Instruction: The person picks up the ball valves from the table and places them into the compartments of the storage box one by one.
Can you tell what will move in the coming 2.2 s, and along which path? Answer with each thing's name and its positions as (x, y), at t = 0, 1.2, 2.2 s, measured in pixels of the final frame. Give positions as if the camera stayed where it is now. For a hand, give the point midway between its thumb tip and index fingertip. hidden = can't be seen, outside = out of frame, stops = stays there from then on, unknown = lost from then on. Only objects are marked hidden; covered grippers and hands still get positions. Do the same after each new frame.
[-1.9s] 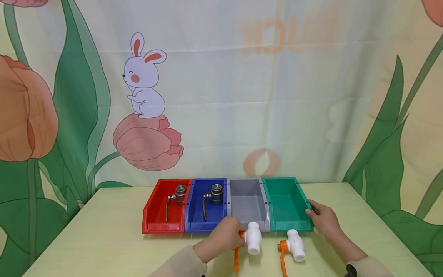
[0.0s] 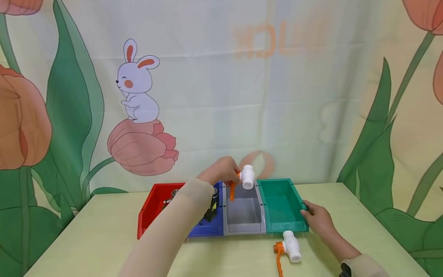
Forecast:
white plastic ball valve with orange handle: (246, 177) (246, 186) (247, 196)
left hand: (234, 177) (234, 184) (235, 193)

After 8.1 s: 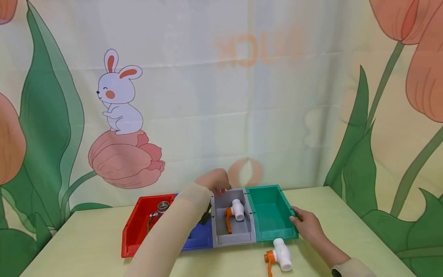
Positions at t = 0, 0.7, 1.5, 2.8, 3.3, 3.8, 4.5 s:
white plastic ball valve with orange handle: (281, 255) (281, 255) (281, 255) hidden (285, 255) (282, 246) (277, 205)
left hand: (223, 184) (227, 192) (258, 238) unknown

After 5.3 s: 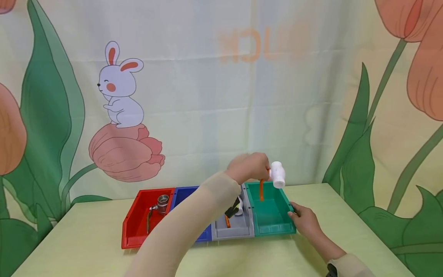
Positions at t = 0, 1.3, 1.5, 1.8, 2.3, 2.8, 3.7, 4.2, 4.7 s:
white plastic ball valve with orange handle: (276, 175) (273, 182) (274, 185) (277, 190) (273, 192) (274, 194) (272, 196) (272, 197) hidden
left hand: (258, 175) (257, 180) (257, 181) (259, 184) (256, 186) (257, 188) stops

